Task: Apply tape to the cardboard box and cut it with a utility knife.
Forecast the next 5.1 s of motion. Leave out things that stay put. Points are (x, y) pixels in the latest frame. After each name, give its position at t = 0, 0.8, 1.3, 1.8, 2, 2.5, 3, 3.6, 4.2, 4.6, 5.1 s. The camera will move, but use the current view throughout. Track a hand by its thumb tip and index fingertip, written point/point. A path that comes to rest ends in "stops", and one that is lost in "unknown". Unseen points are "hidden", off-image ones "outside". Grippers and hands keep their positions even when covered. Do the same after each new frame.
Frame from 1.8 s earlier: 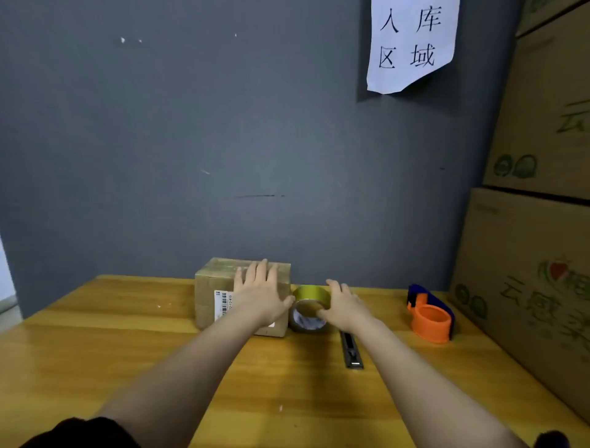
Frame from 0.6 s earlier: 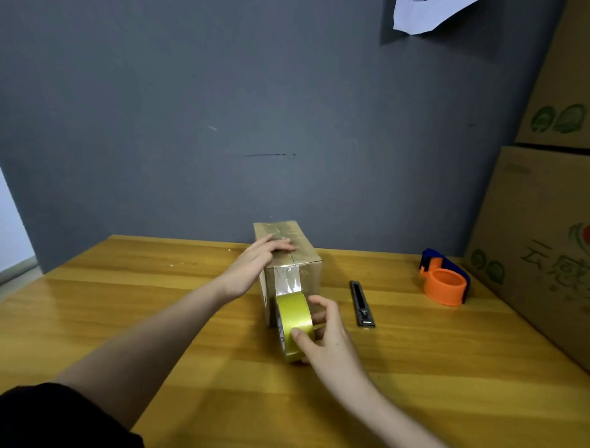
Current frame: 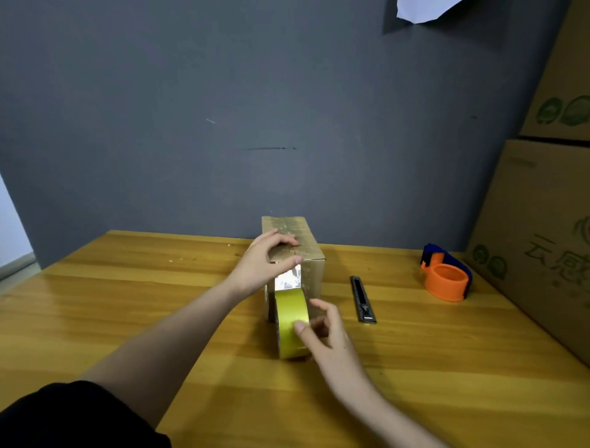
black utility knife: (362, 299) (360, 307) (394, 305) (386, 316) (389, 316) (394, 317) (395, 309) (351, 285) (330, 282) (330, 290) (328, 290)
left hand: (302, 256)/(300, 243) (306, 234)/(322, 241) (390, 299)/(376, 289) (376, 311)/(383, 304) (383, 311)/(396, 315) (385, 315)/(400, 310) (387, 317)/(396, 305) (268, 286)/(268, 261) (305, 301)/(273, 242) (300, 305)/(269, 245) (302, 308)/(270, 245)
right hand: (294, 320)/(305, 299) (354, 314)/(366, 314) (385, 316)/(381, 312) (392, 318)/(386, 335) (388, 318)/(389, 342) (390, 314)/(383, 330) (392, 309)/(380, 316) (351, 287)/(346, 292) (337, 285)/(336, 278) (338, 298)/(345, 291) (355, 304)/(352, 293)

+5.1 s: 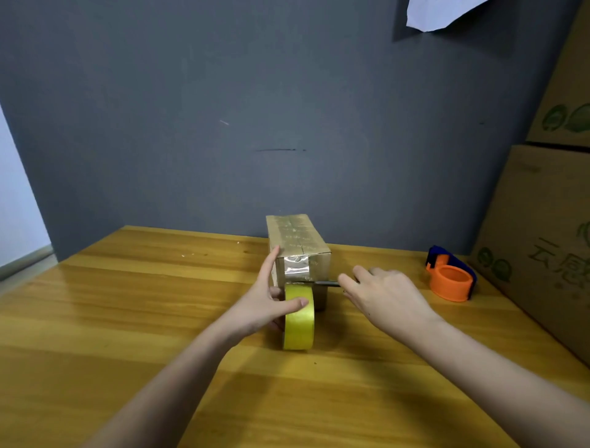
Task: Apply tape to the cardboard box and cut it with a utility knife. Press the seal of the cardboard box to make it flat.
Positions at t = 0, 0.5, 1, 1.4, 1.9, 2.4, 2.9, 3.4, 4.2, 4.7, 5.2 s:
yellowish tape roll: (299, 318) (322, 327) (369, 311) (386, 317) stops
black utility knife: (336, 284) (387, 306) (436, 326) (438, 332) (439, 339) stops
left hand: (311, 301)/(281, 240) (334, 331)/(316, 270) (382, 344)/(398, 311) (402, 352)/(410, 324) (285, 244)/(284, 230) (295, 249)/(304, 244) (292, 266)/(294, 240) (292, 258)/(296, 241) (295, 259)/(293, 240) (299, 262)/(291, 241) (289, 257)/(293, 241)
right hand: (361, 299)/(359, 288) (385, 310)/(385, 310) (426, 333)/(437, 321) (426, 328)/(442, 325) (318, 248)/(316, 234) (301, 252)/(305, 242) (297, 263)/(307, 241) (296, 257)/(307, 240) (302, 257)/(309, 240) stops

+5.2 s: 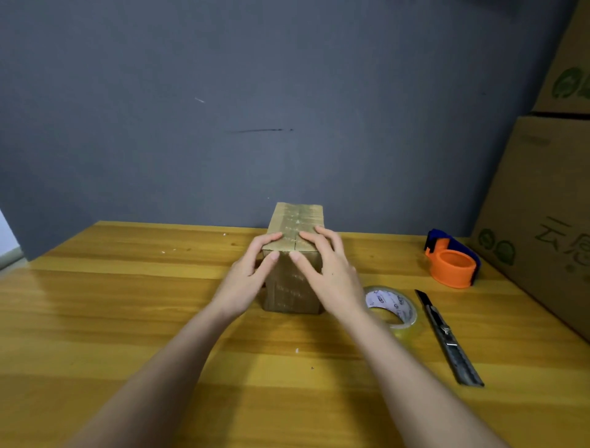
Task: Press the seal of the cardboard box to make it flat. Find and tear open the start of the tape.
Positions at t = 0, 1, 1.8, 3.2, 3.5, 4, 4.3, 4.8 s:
yellowish tape roll: (389, 313) (389, 313) (374, 292) (380, 301) stops
left hand: (278, 252)/(283, 233) (275, 288)/(252, 237) (393, 313)/(380, 288) (372, 288)/(396, 284) (375, 300)/(399, 291) (375, 292)/(397, 287) (376, 305)/(401, 293) (377, 301)/(400, 289)
right hand: (292, 253)/(302, 232) (317, 276)/(332, 224) (406, 283)/(406, 264) (386, 308)/(397, 265) (388, 308)/(398, 265) (384, 309)/(396, 265) (387, 308)/(397, 264) (390, 309)/(398, 264)

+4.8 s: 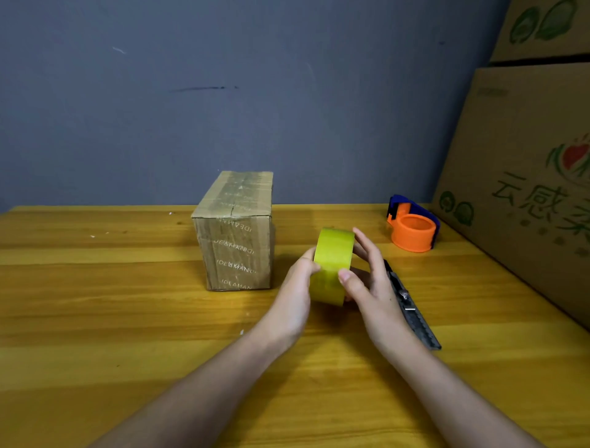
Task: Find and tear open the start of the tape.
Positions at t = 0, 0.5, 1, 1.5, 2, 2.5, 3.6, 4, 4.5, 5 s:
yellowish tape roll: (331, 267) (333, 265) (322, 273) (321, 272) (323, 271) (325, 269) (319, 304) (328, 297) (318, 313) (337, 321)
left hand: (325, 267)/(351, 252) (355, 297)/(345, 257) (348, 298)/(330, 252) (347, 298)/(329, 253) (352, 297)/(336, 267) (346, 291)/(333, 285) (325, 286)/(325, 297) (351, 286)/(335, 291) (344, 262)/(339, 280) (332, 237)/(313, 237)
right hand: (339, 275)/(350, 225) (338, 268)/(349, 223) (327, 271)/(327, 265) (329, 271)/(332, 271) (332, 269)/(335, 266) (331, 269)/(340, 269) (339, 244)/(346, 241) (341, 232)/(348, 229) (337, 207)/(347, 203) (326, 205)/(332, 198)

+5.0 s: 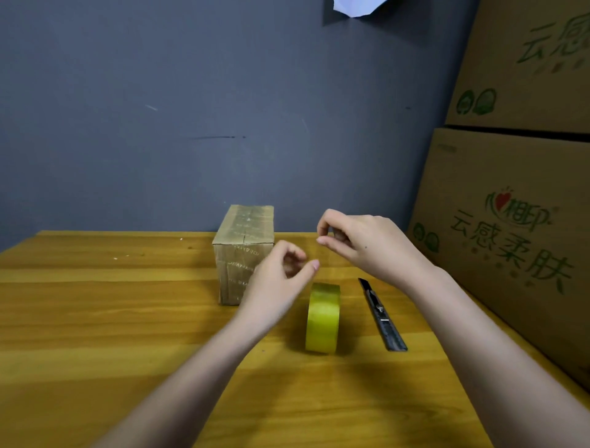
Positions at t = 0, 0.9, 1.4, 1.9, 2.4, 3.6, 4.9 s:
yellowish tape roll: (324, 319) (320, 319) (314, 305) (318, 313) (319, 313) (323, 317) (324, 312)
left hand: (320, 260)/(307, 260) (319, 244)/(315, 248) (323, 239)/(318, 249) (319, 238)/(319, 249) (316, 239)/(318, 249) (314, 242)/(304, 253) (321, 240)/(329, 250)
right hand: (317, 237)/(321, 232) (333, 245)/(338, 230) (334, 250)/(333, 251) (341, 248)/(334, 249) (337, 252)/(338, 243) (342, 251)/(337, 250) (337, 251)/(334, 242)

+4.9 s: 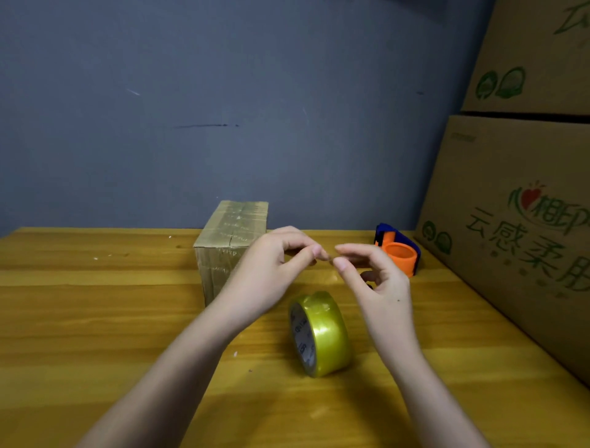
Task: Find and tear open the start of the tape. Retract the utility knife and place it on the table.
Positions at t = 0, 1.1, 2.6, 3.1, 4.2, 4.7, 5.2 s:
yellowish tape roll: (320, 333) (306, 317) (303, 320) (324, 351) (344, 253) (347, 259) (347, 259)
black utility knife: (397, 361) (397, 361) (397, 361) (397, 361) (397, 361) (461, 322) (408, 337)
left hand: (318, 245)/(328, 257) (322, 296)/(311, 312) (331, 370)/(315, 334) (332, 403)/(327, 360) (356, 267)/(350, 255) (359, 285)/(357, 251) (365, 346)/(343, 305)
right hand: (337, 258)/(333, 247) (337, 246)/(339, 248) (325, 263)/(292, 283) (319, 273)/(297, 317) (380, 287)/(374, 283) (375, 291)/(384, 282) (357, 310)/(371, 313)

